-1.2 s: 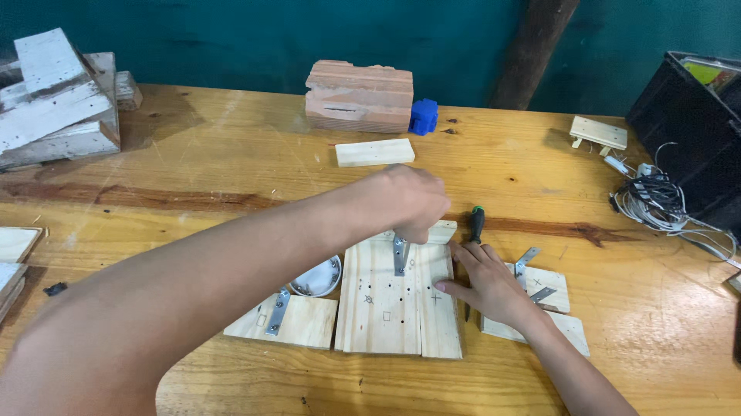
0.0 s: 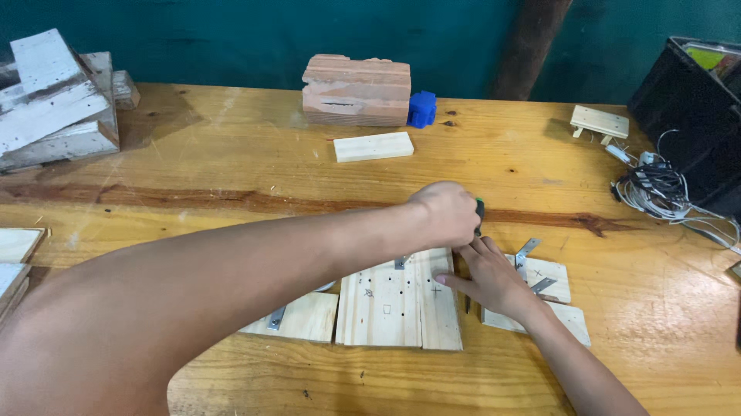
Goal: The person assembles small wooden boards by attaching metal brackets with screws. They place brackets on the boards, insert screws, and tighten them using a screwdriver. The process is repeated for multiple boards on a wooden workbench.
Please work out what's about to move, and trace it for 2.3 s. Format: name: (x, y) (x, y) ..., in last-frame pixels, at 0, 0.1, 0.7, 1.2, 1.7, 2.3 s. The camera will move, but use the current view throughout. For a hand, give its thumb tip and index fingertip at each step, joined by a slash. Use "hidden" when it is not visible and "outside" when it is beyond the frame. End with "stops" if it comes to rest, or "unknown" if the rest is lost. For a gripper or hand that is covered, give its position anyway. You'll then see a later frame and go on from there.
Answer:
screwdriver with black and green handle: hidden hidden hidden hidden (366, 246) (249, 248)
left hand: (456, 220)/(447, 231) (432, 216)/(426, 224) (436, 221)/(424, 235) (425, 223)/(419, 231) (365, 231)/(364, 234) (239, 258)/(227, 247)
right hand: (438, 281)/(452, 252) (440, 280)/(451, 250) (442, 280)/(452, 244) (442, 280)/(451, 240) (445, 275)/(457, 242) (334, 262)/(336, 254)

